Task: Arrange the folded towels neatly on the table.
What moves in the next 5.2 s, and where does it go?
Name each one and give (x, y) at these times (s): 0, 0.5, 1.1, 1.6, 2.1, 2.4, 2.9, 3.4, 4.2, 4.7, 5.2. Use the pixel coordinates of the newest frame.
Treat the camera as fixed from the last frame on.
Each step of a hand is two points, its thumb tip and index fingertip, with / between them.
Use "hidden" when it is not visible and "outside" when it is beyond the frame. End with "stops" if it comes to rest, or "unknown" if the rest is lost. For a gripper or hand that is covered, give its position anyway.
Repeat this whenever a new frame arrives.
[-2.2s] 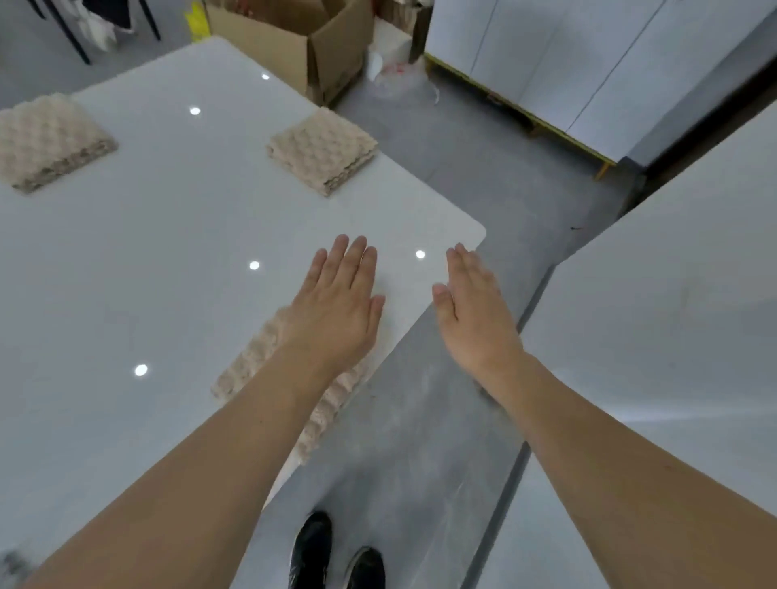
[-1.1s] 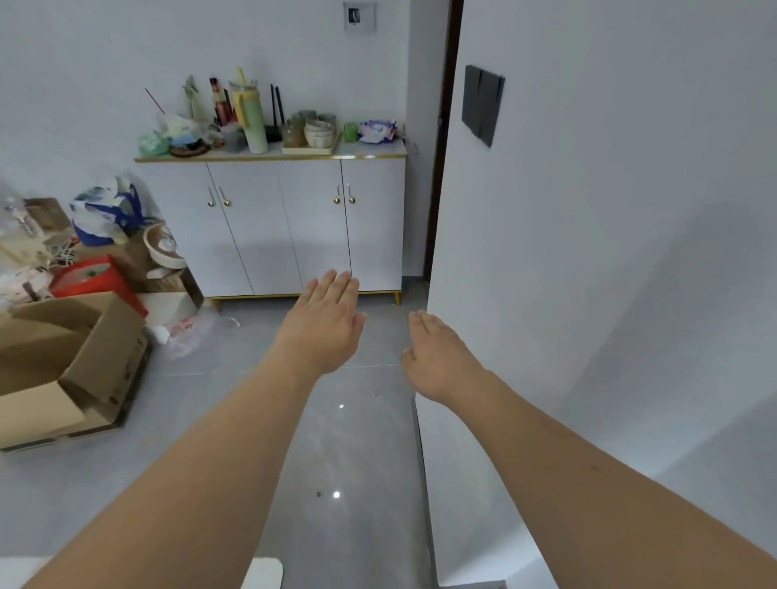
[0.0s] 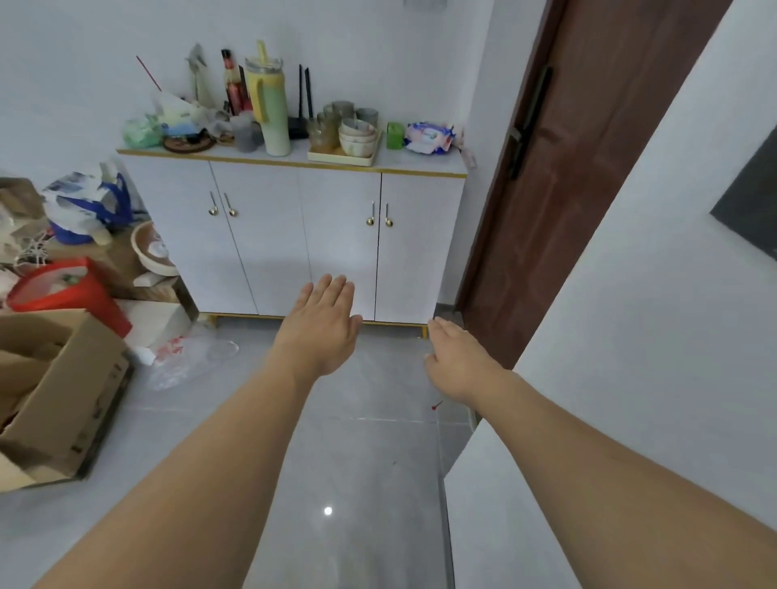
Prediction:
left hand: (357, 311)/(346, 279) (204, 338)/(187, 315) (47, 559)/(1, 566) outside outside outside outside outside unknown
right hand: (429, 349)/(431, 315) (272, 334)/(268, 309) (128, 500)/(104, 490) outside outside outside outside outside outside unknown

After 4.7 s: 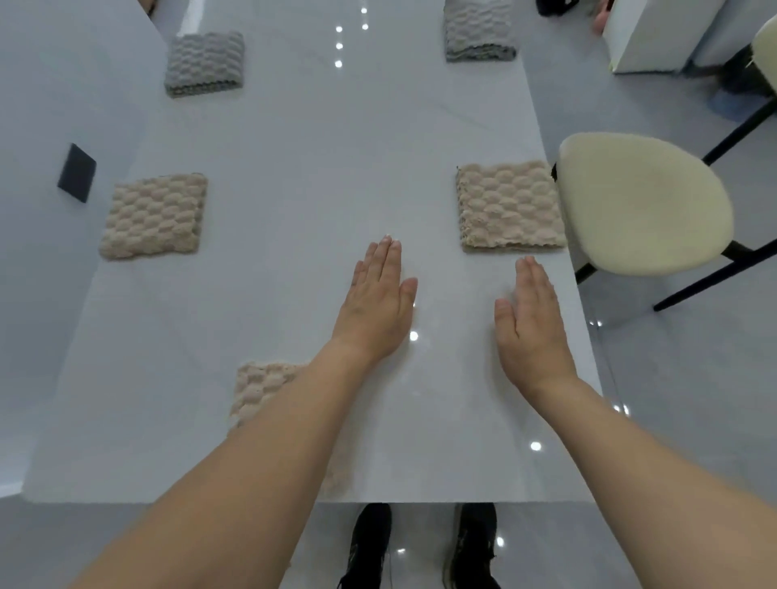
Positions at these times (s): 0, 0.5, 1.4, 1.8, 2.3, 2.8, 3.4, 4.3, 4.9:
folded beige towel: (510, 206) (508, 206) (495, 220) (501, 212) (490, 219) (499, 227) stops
folded gray towel: (480, 29) (480, 29) (480, 29) (480, 29) (480, 29) (480, 29) (480, 29) (476, 39) (470, 52)
left hand: (406, 276)/(391, 242) (470, 190)/(448, 167) (468, 193)/(453, 167) (497, 216)/(456, 218) (506, 215)/(462, 230) (469, 162)/(430, 154) (446, 132)/(411, 123) (454, 8)/outside (432, 25)/(412, 18)
right hand: (505, 298)/(523, 258) (548, 192)/(559, 163) (536, 188)/(528, 160) (505, 154)/(474, 137) (497, 177)/(457, 167) (507, 122)/(482, 101) (483, 102)/(463, 82) outside (502, 2)/outside

